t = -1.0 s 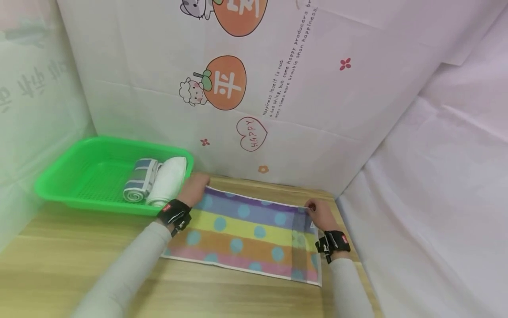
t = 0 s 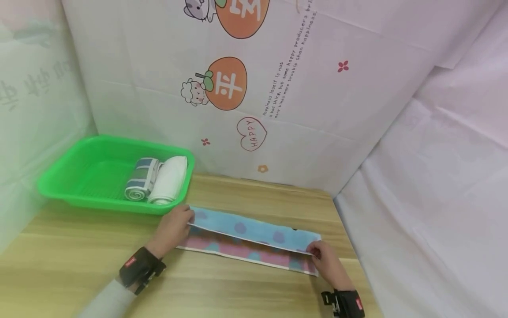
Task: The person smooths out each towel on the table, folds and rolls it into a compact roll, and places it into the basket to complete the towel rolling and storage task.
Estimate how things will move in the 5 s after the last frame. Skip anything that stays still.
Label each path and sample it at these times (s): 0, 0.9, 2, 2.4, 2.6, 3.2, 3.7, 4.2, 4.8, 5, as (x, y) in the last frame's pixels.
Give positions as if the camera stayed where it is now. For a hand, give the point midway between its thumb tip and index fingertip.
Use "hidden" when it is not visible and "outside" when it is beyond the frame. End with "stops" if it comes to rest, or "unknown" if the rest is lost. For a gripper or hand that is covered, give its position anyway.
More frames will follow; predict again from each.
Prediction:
colorful polka-dot towel: (250, 238) (246, 243) (244, 246) (245, 244) (250, 241) (259, 232) stops
left hand: (192, 225) (181, 250) (217, 258) (211, 236) (215, 232) (226, 221) (225, 219) (219, 217) (221, 207) (223, 207)
right hand: (315, 256) (317, 270) (291, 269) (301, 254) (305, 247) (314, 236) (322, 235) (333, 243) (332, 237) (330, 235)

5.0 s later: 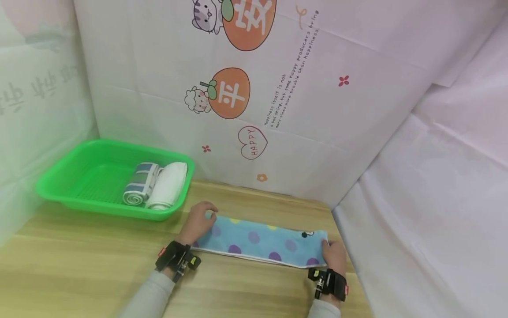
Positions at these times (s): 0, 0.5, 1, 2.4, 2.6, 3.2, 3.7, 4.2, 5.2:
colorful polka-dot towel: (259, 241) (259, 241) (248, 238) (224, 234) (224, 233) (224, 230) (225, 224) (228, 222) (231, 220)
left hand: (221, 213) (227, 214) (244, 218) (208, 223) (199, 225) (222, 231) (228, 223) (229, 216) (230, 250)
right hand: (328, 246) (323, 240) (291, 225) (250, 241) (251, 243) (249, 238) (243, 245) (233, 251) (236, 248)

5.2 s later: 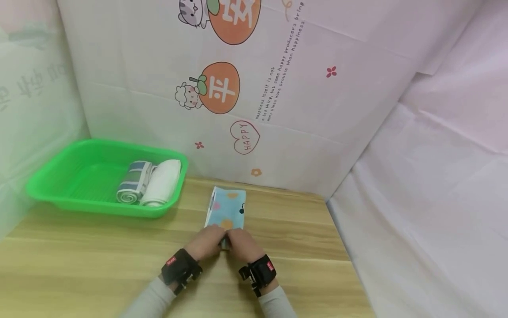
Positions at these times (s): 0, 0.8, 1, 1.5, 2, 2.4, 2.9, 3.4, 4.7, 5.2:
colorful polka-dot towel: (226, 215) (221, 215) (226, 216) (225, 220) (227, 224) (227, 224) (224, 232) (228, 233) (224, 241) (226, 240)
left hand: (226, 244) (227, 237) (227, 243) (228, 240) (226, 238) (227, 234) (229, 238) (230, 233) (228, 245) (228, 247)

